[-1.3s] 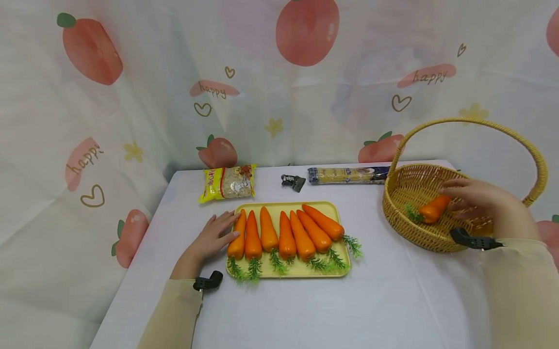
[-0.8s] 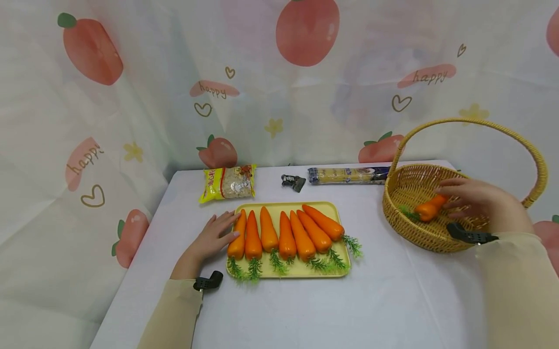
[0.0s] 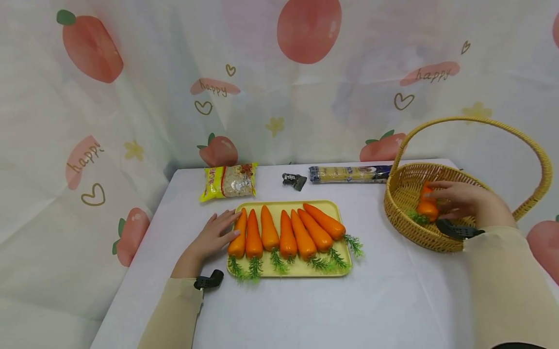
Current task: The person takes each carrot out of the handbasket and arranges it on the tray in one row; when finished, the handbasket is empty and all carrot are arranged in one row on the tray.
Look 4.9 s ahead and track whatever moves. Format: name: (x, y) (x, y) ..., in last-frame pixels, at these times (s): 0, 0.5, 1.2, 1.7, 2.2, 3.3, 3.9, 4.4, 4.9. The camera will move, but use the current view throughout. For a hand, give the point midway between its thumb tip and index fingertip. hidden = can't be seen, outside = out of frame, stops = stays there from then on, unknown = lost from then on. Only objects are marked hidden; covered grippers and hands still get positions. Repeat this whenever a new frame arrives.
orange carrot with green leaves: (427, 205) (425, 204) (429, 202) (432, 198) (429, 187) (375, 194) (333, 208) (315, 221) (311, 227)
right hand: (433, 191) (433, 192) (435, 193) (439, 189) (437, 180) (381, 188) (339, 203) (319, 215) (313, 220)

